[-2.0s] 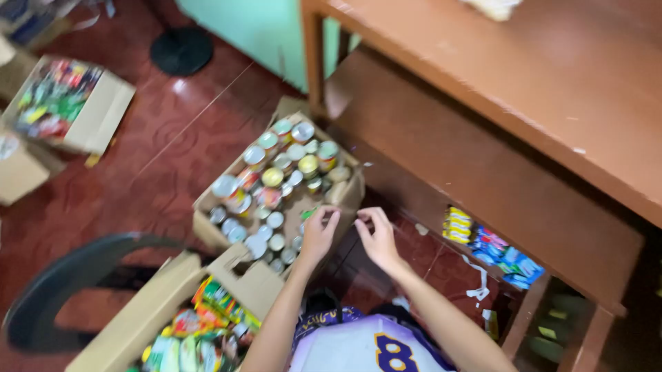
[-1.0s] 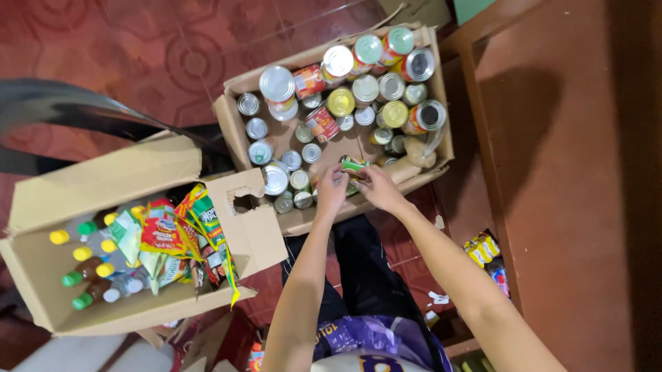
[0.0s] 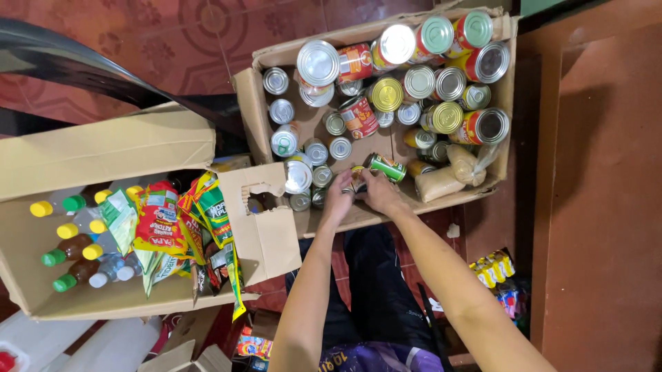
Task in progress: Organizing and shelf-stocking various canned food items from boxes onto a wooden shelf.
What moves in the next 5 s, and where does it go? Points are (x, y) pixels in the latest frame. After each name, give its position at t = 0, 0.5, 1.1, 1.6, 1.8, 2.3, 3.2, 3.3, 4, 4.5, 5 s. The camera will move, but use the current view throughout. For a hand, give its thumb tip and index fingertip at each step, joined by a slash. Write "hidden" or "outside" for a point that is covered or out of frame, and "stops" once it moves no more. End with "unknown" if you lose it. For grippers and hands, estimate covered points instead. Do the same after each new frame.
white Century tuna can: (359, 180) (383, 186) (399, 245) (584, 351) outside outside outside outside outside outside outside
left hand: (351, 194)/(350, 168) (353, 204)/(350, 182) (409, 275)/(395, 233) outside/(595, 342) outside outside outside outside outside outside outside
right hand: (358, 198)/(362, 173) (396, 192)/(394, 181) (420, 252)/(420, 250) outside outside outside outside outside outside outside outside

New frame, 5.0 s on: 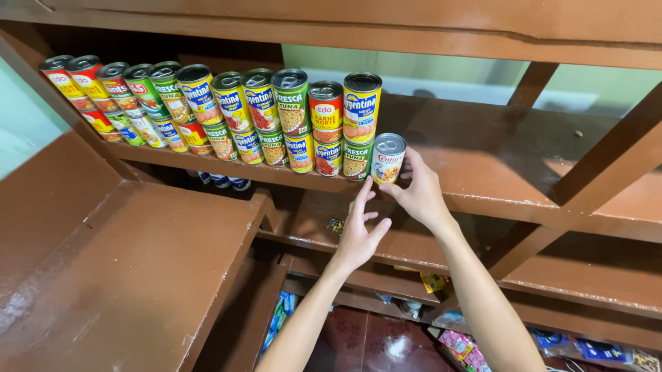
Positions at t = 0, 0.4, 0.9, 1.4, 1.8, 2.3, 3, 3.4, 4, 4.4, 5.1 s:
left hand: (389, 221)/(368, 179) (388, 224)/(368, 180) (386, 223)/(366, 181) (387, 229)/(364, 185) (344, 249)/(321, 217) outside outside outside outside outside outside
right hand: (382, 185)/(400, 146) (380, 186)/(398, 145) (377, 189)/(399, 142) (379, 188)/(413, 148) (341, 244)/(362, 221) (261, 358)/(252, 337) outside outside outside outside outside

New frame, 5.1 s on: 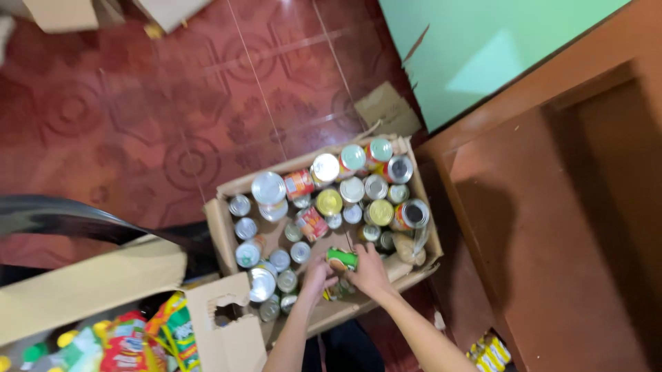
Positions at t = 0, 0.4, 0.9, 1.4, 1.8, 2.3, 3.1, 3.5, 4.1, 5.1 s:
green Fresca tuna can: (342, 259) (393, 270) (500, 322) outside outside outside hidden hidden hidden hidden
left hand: (330, 268)/(331, 253) (365, 294)/(375, 257) (456, 327)/(475, 296) outside outside outside unknown
right hand: (347, 275)/(354, 248) (388, 283)/(414, 253) (496, 360)/(552, 322) outside outside outside unknown

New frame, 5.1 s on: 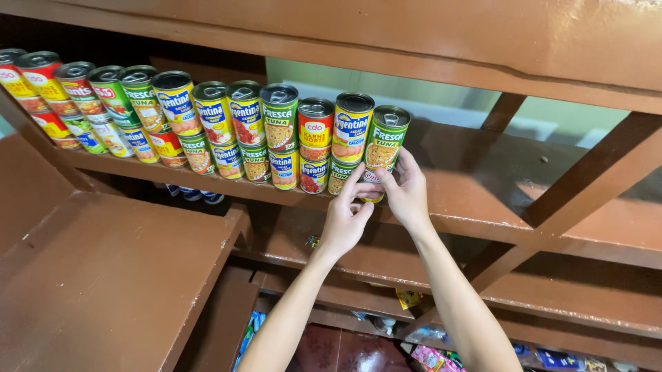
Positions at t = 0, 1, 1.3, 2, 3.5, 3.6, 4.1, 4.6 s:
left hand: (371, 203)/(362, 163) (350, 256)/(354, 263) (321, 279)/(330, 291) outside outside outside outside outside
right hand: (377, 170)/(387, 143) (357, 263)/(360, 251) (338, 279)/(334, 271) (294, 368)/(285, 369) outside outside outside outside

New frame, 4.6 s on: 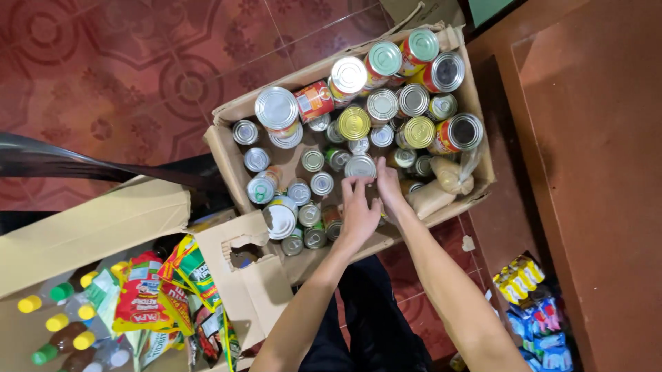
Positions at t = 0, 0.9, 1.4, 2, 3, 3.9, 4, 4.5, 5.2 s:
red-labelled can: (360, 170) (364, 173) (372, 180) (382, 187) stops
green 555 sardines can: (337, 159) (337, 159) (349, 161) (361, 162) (372, 194) (578, 313) (623, 355) outside outside
left hand: (376, 200)/(370, 179) (367, 205)/(361, 187) (362, 199)/(355, 184) (363, 207)/(355, 187) (355, 215)/(350, 195) (509, 255)/(512, 255) (539, 273)/(537, 277) outside outside
right hand: (381, 157)/(367, 173) (360, 178)/(362, 174) (357, 170)/(341, 140) (368, 177)/(359, 160) (380, 189)/(381, 176) (586, 338)/(615, 305) outside outside outside

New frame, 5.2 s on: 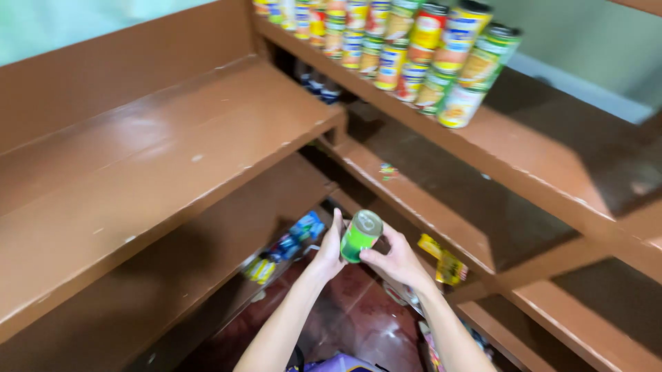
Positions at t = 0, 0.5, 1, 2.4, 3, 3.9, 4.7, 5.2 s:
green 555 sardines can: (360, 237) (446, 198) (511, 131) (495, 116) (502, 106) hidden hidden hidden
left hand: (337, 212)/(360, 227) (416, 178)/(445, 192) (456, 149)/(465, 145) (462, 177)/(467, 139) (408, 192)/(405, 157) (173, 325)/(170, 314) outside outside
right hand: (359, 255)/(361, 222) (436, 220)/(455, 189) (484, 145)/(523, 135) (474, 145)/(506, 119) (456, 164)/(490, 150) (200, 305)/(201, 295) outside outside

